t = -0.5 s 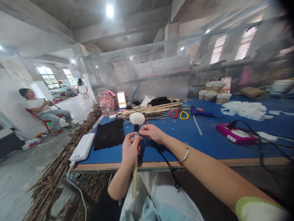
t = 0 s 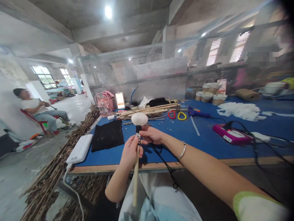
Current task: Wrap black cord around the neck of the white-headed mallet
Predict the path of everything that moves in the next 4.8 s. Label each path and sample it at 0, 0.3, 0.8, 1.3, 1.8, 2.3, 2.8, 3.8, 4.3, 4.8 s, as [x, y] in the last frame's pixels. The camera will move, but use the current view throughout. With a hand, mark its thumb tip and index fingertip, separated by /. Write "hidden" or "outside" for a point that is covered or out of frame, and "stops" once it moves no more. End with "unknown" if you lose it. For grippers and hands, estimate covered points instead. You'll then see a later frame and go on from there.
white-headed wooden mallet: [138, 150] [138, 149] [134, 149] [133, 150] [136, 148] [132, 150] stops
black cord: [165, 162] [165, 162] [163, 160] [163, 161] [162, 160] [160, 160] stops
left hand: [139, 136]/[141, 138] [142, 136]/[138, 134] [138, 136]/[134, 136] [134, 136]/[136, 137] [142, 137]/[137, 136] [136, 135]/[133, 137] stops

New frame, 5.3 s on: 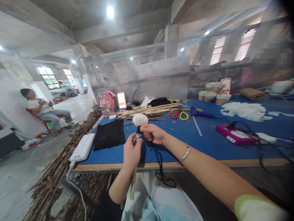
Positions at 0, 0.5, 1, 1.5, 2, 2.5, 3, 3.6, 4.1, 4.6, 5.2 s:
white-headed wooden mallet: [137, 149] [133, 149] [133, 150] [131, 150] [135, 151] [142, 150] [144, 150] [148, 151] [146, 151] stops
black cord: [159, 160] [159, 160] [159, 161] [157, 162] [157, 164] [161, 171] [165, 169] [168, 170] [167, 170] [166, 173] [165, 177]
left hand: [142, 138]/[138, 134] [136, 135]/[135, 135] [137, 137]/[135, 136] [133, 137]/[134, 136] [142, 141]/[135, 136] [144, 139]/[147, 142] [147, 140]/[147, 145] [152, 142]/[151, 146] [150, 140]/[148, 145] [150, 143]/[148, 144] [150, 146]/[145, 145]
right hand: [141, 130]/[142, 132] [138, 134]/[140, 134] [137, 133]/[139, 134] [135, 133]/[138, 134] [134, 135]/[138, 136] [149, 141]/[150, 146] [156, 140]/[165, 150] [162, 143]/[171, 154] [157, 141]/[166, 151] [152, 140]/[157, 149] [150, 140]/[154, 150]

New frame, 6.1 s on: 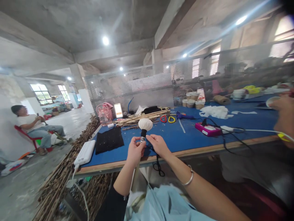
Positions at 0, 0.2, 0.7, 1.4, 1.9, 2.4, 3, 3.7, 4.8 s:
left hand: [146, 141]/[141, 139] [148, 142]/[143, 140] [149, 143]/[145, 141] [145, 140]/[141, 139] [151, 142]/[146, 139] [144, 140]/[141, 140] [146, 143]/[144, 148] [147, 141]/[142, 139] [142, 140]/[139, 139]
right hand: [147, 136]/[151, 144] [149, 135]/[154, 143] [151, 134]/[156, 142] [146, 136]/[151, 143] [147, 135]/[147, 141] [148, 137]/[148, 140] [147, 138]/[146, 141] [145, 137]/[144, 136] [147, 136]/[151, 143]

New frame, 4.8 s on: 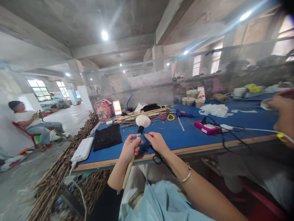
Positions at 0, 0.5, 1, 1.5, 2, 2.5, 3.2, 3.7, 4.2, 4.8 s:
white-headed wooden mallet: [136, 145] [142, 148] [137, 146] [135, 148] [135, 148] [138, 147] [140, 148] [102, 139] [112, 142] [132, 147]
black cord: [158, 158] [159, 160] [157, 156] [154, 157] [155, 158] [155, 159] [154, 153] [162, 130] [176, 149] [156, 154]
left hand: [141, 138]/[137, 137] [143, 138]/[147, 141] [140, 136]/[140, 138] [138, 136]/[140, 140] [137, 137]/[140, 141] [144, 139]/[141, 138] [143, 136]/[144, 141] [98, 127]/[102, 127] [112, 128]/[115, 130] [135, 131]/[137, 135]
right hand: [145, 134]/[149, 141] [145, 134]/[144, 135] [141, 136]/[141, 138] [141, 136]/[142, 138] [140, 137]/[142, 138] [141, 136]/[143, 138] [141, 137]/[141, 139] [212, 138]/[212, 142] [209, 130]/[201, 130] [160, 122]/[160, 122]

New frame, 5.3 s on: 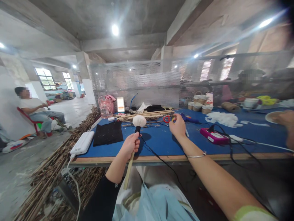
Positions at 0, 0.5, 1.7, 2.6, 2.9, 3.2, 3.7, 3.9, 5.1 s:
black cord: [158, 157] [159, 161] [163, 162] [162, 159] [162, 160] [163, 160] [163, 163] [164, 164] [160, 158]
left hand: [140, 132]/[142, 137] [139, 132]/[139, 137] [144, 138]/[141, 135] [143, 139]/[139, 134] [142, 138]/[138, 134] [141, 138]/[139, 135] [142, 138]/[141, 135] [142, 137]/[141, 135] [139, 130]/[135, 130]
right hand: [171, 122]/[172, 116] [140, 133]/[141, 135] [142, 133]/[142, 136] [143, 134]/[146, 136] [142, 133]/[145, 136] [142, 133]/[142, 134] [140, 135]/[140, 135] [142, 135]/[143, 136] [137, 128]/[140, 131]

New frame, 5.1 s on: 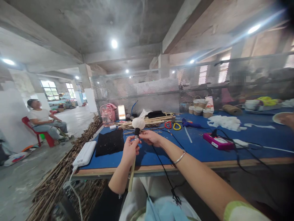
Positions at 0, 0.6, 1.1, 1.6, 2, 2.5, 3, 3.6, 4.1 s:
white-headed wooden mallet: [136, 149] [136, 153] [139, 154] [138, 154] [137, 153] [140, 153] stops
left hand: [140, 137]/[136, 137] [140, 141]/[137, 141] [141, 142]/[142, 143] [143, 142]/[138, 141] [141, 141]/[136, 140] [141, 141]/[143, 144] [144, 142]/[141, 141] [144, 141]/[144, 144] [145, 144]/[141, 143]
right hand: [138, 135]/[142, 138] [141, 139]/[143, 140] stops

